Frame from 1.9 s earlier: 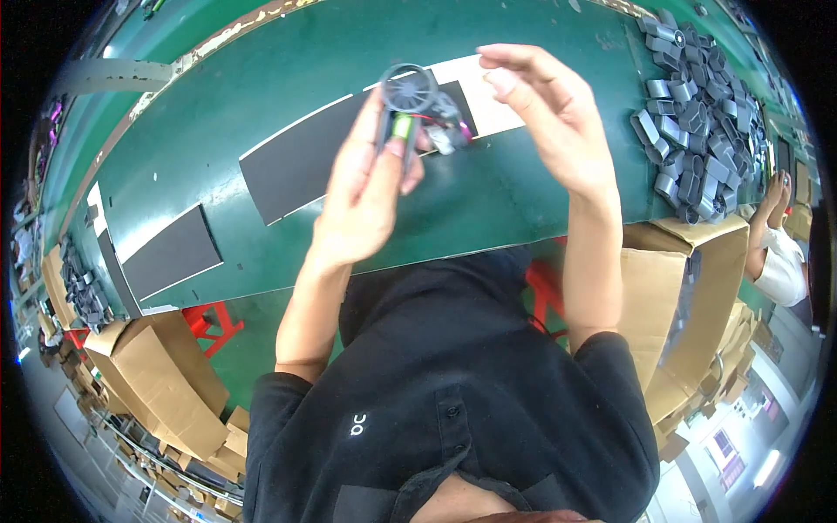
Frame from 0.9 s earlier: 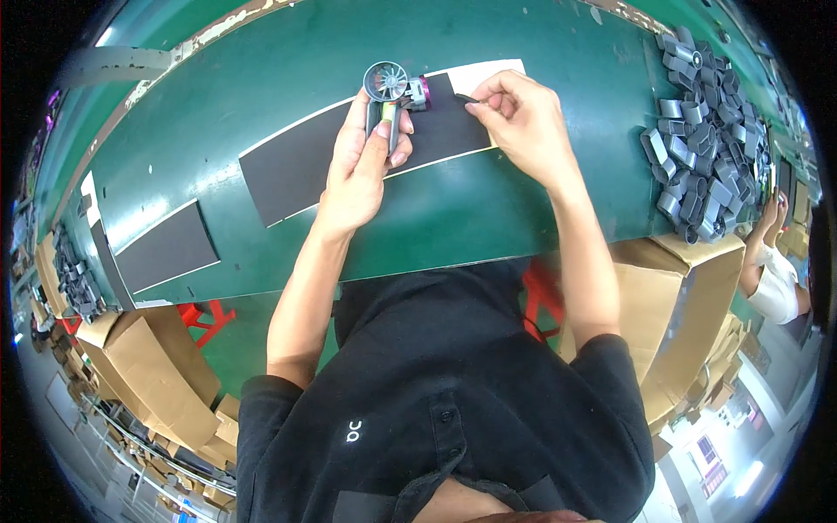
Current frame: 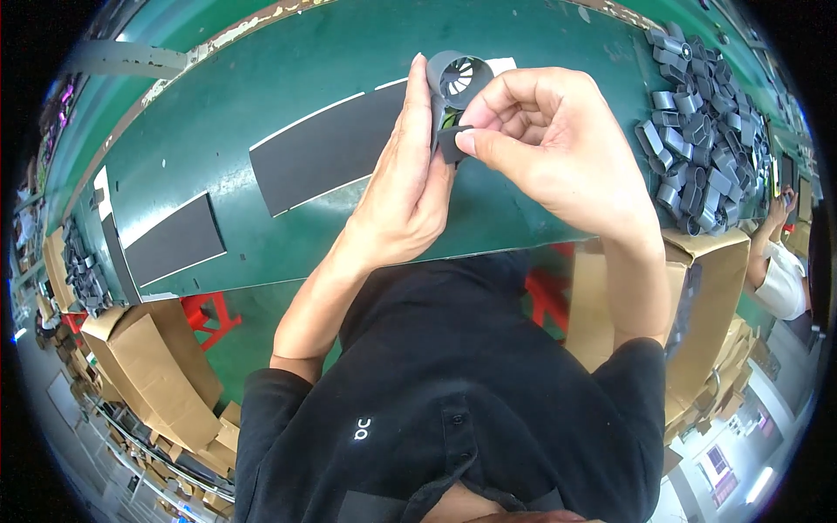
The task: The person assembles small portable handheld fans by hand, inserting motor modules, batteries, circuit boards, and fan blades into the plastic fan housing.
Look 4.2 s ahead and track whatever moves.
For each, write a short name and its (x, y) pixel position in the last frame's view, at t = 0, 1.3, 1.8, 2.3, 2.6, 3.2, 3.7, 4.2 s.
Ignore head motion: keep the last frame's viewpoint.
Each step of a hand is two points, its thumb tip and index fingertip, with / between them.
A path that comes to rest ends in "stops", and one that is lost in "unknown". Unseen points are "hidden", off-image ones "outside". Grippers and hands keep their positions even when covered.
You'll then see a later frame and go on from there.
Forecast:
gray and pink handheld fan: (452, 102) (450, 96) (441, 93) (435, 85) (429, 76) (434, 75) (437, 66) (478, 91)
small black foam pad: (452, 143) (452, 129) (442, 124) (440, 118) (431, 110) hidden hidden (467, 116)
left hand: (440, 152)/(417, 62) (450, 143)/(419, 57) (458, 137)/(420, 52) (444, 133)/(395, 50) (438, 121)/(389, 42) (472, 133)/(406, 48) (435, 105)/(394, 33) (459, 134)/(434, 51)
right hand: (469, 140)/(471, 130) (478, 120)/(476, 125) (474, 122)/(468, 128) (475, 115)/(475, 120) (460, 107)/(461, 108) (449, 102)/(458, 99) (463, 150)/(432, 93) (487, 132)/(536, 49)

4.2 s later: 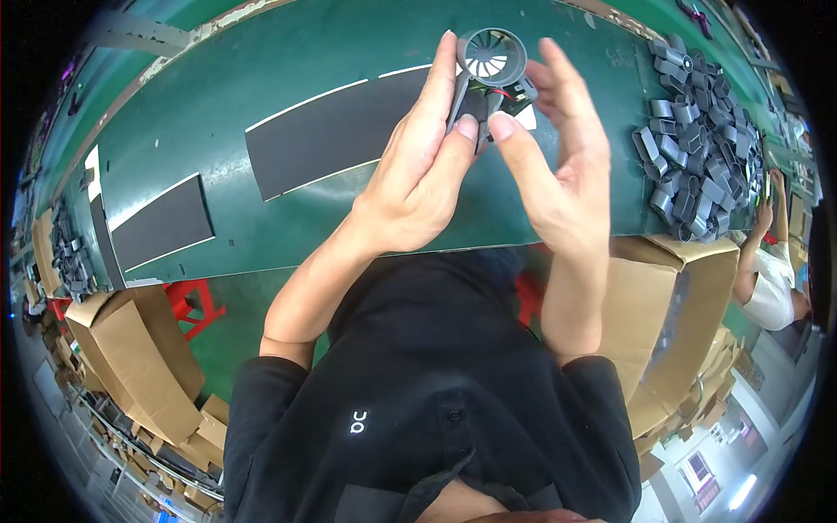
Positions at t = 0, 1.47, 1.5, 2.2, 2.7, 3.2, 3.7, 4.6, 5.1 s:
gray and pink handheld fan: (487, 84) (496, 89) (497, 89) (510, 88) (507, 86) (532, 92) (569, 113) (549, 140) (466, 67)
left hand: (465, 124)/(445, 41) (436, 110)/(419, 63) (436, 112)/(419, 64) (455, 126)/(442, 62) (454, 111)/(451, 84) (456, 120)/(439, 58) (477, 141)/(468, 70) (496, 171)/(485, 121) (425, 105)/(434, 86)
right hand: (494, 124)/(545, 48) (507, 122)/(527, 78) (502, 126)/(528, 80) (490, 120)/(506, 81) (477, 119)/(489, 76) (491, 116)/(496, 71) (493, 111)/(490, 68) (510, 57)/(500, 106) (570, 50)/(535, 51)

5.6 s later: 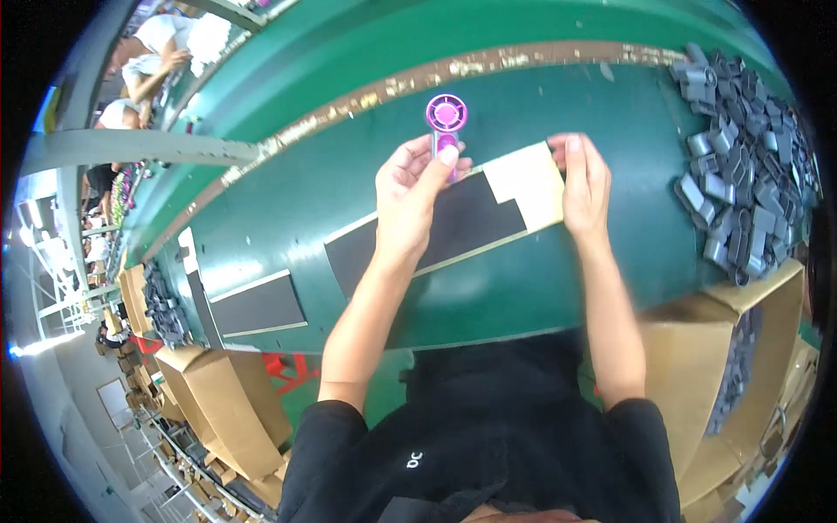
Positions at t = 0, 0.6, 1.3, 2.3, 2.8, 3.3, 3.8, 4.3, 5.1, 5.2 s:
gray and pink handheld fan: (446, 132) (339, 2) outside stops
left hand: (450, 151)/(446, 136) (370, 15)/(341, 9) (531, 141)/(522, 142) (547, 143)/(541, 134) (555, 138)/(554, 137) (544, 142)/(538, 141) (544, 143)/(538, 142) (542, 140)/(537, 140) stops
right hand: (573, 139)/(556, 145) (543, 152)/(542, 159) (539, 149)/(540, 153) (550, 154)/(548, 161) unknown

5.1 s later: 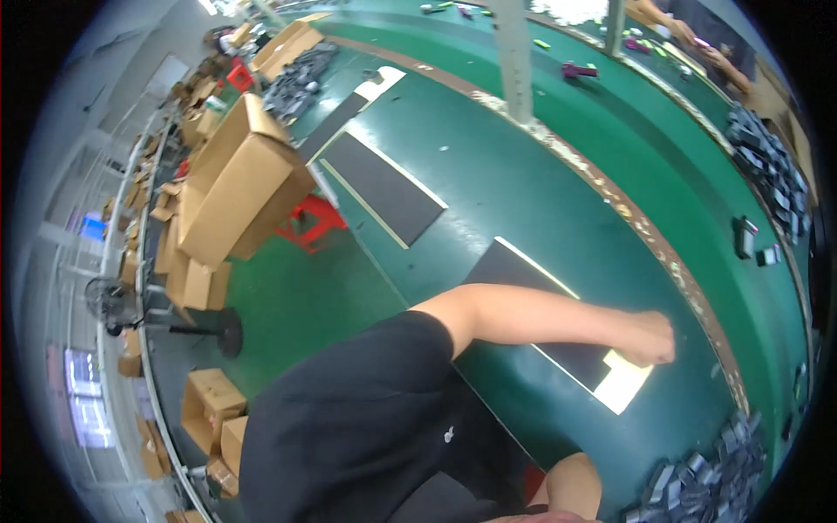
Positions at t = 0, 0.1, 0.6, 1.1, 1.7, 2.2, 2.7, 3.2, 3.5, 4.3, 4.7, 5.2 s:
pink fan front with motor: (578, 71) (578, 71) (578, 71) (578, 71) (578, 71) (578, 71) (578, 71) (578, 71) (578, 71) (578, 71) (647, 133) (674, 192)
left hand: (648, 357)/(648, 353) (650, 361)/(650, 357) (648, 350)/(649, 351) (649, 343)/(645, 342) (655, 314)/(649, 319) (648, 307)/(646, 318) (647, 310)/(645, 320) (653, 326)/(652, 335) (650, 319)/(650, 330) (675, 189)/(676, 177) (663, 150)/(663, 127) (700, 225)/(698, 209)
right hand: outside outside (693, 360)/(689, 367) (673, 325)/(658, 349) (662, 323)/(653, 331) (665, 326)/(652, 343) (664, 325)/(652, 344) (667, 334)/(658, 347) (666, 331)/(656, 349) (663, 328)/(654, 355) (661, 329)/(651, 356) (660, 327)/(660, 342)

